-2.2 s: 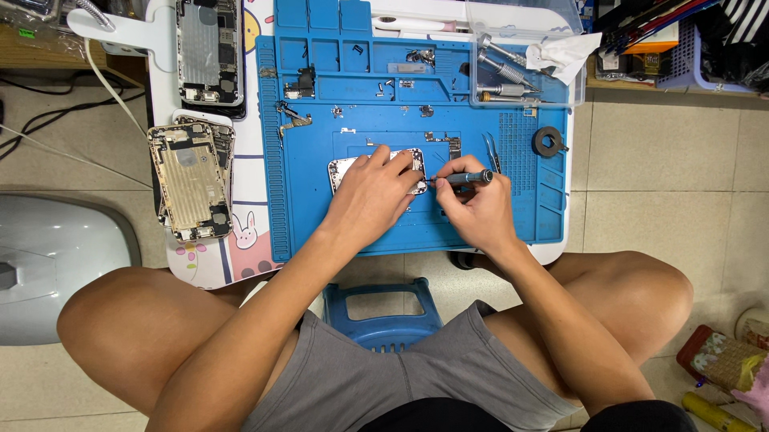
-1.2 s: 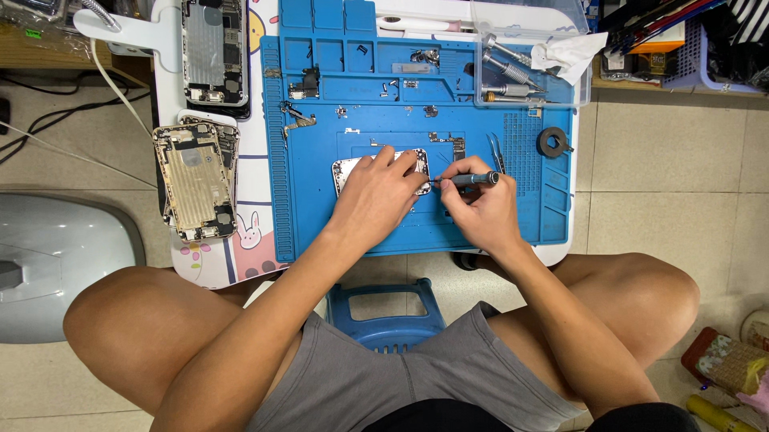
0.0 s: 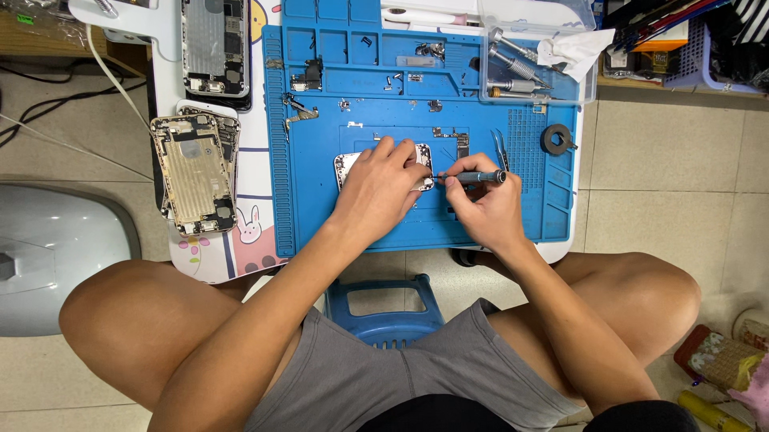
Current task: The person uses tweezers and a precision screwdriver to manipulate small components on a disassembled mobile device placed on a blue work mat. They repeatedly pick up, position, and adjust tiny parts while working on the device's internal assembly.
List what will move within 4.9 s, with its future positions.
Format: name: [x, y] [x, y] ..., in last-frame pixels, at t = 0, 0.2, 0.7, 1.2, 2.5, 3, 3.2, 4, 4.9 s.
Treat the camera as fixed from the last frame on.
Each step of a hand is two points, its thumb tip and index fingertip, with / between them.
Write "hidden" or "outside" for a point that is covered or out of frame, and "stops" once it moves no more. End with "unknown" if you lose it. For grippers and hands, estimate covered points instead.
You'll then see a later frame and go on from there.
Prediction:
silver precision screwdriver: [472, 178] [471, 177] [468, 177] [464, 176] [461, 177] [458, 180] [452, 178] [453, 172] [453, 171]

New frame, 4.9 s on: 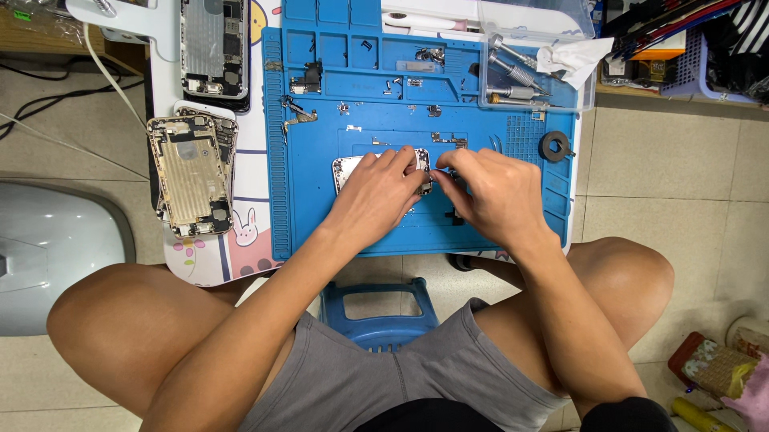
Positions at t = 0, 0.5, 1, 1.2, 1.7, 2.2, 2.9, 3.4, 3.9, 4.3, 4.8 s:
silver precision screwdriver: [452, 175] [454, 178] [456, 175] [455, 176] [447, 179] [443, 178] [433, 179] [435, 180] stops
right hand: [444, 171]/[443, 166] [438, 175]/[443, 168] [448, 173]/[449, 169] [449, 174]/[448, 168] [440, 178]/[441, 171] [438, 181]/[441, 171] [440, 172]/[440, 174] [441, 176]/[439, 176] [443, 179]/[440, 165] [448, 180]/[445, 173] [445, 180]/[450, 180]

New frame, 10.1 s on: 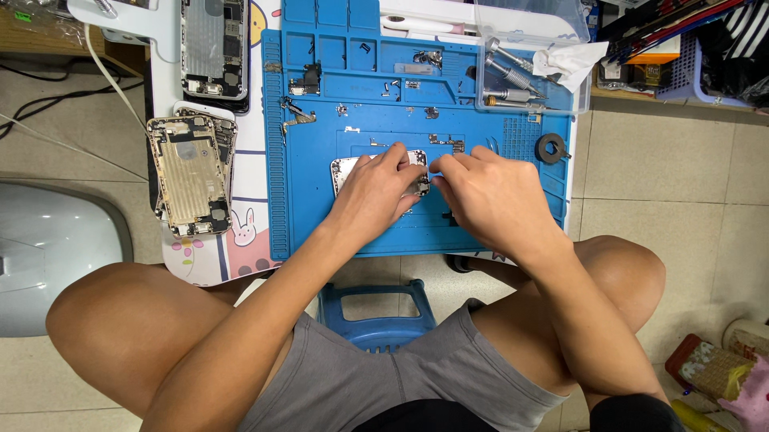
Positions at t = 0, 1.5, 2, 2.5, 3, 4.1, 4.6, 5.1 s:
right hand: [444, 176]/[450, 183] [447, 186]/[445, 181] [454, 183]/[459, 185] [453, 185]/[459, 186] [445, 187]/[453, 181] [444, 188]/[452, 191] [446, 185]/[454, 186] [455, 188]/[455, 183]

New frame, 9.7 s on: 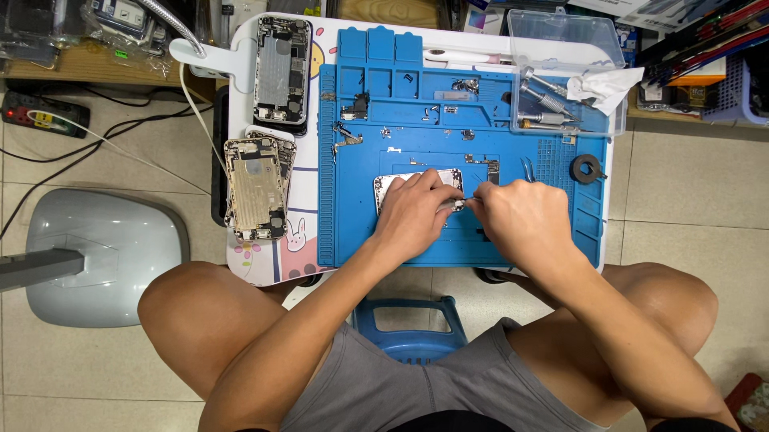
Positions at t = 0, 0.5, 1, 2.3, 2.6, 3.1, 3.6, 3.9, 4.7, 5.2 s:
silver precision screwdriver: [471, 199] [472, 198] [492, 198] [503, 193] [510, 195] [496, 202] [491, 199] [476, 200] [542, 177] [592, 196]
right hand: [490, 202]/[494, 202] [485, 197]/[483, 187] [487, 194]/[487, 184] [501, 189]/[501, 184] [504, 194]/[504, 188] [493, 199]/[494, 197] [493, 200]/[494, 197] [482, 199]/[489, 200] [553, 182]/[547, 166] [592, 205]/[601, 203]

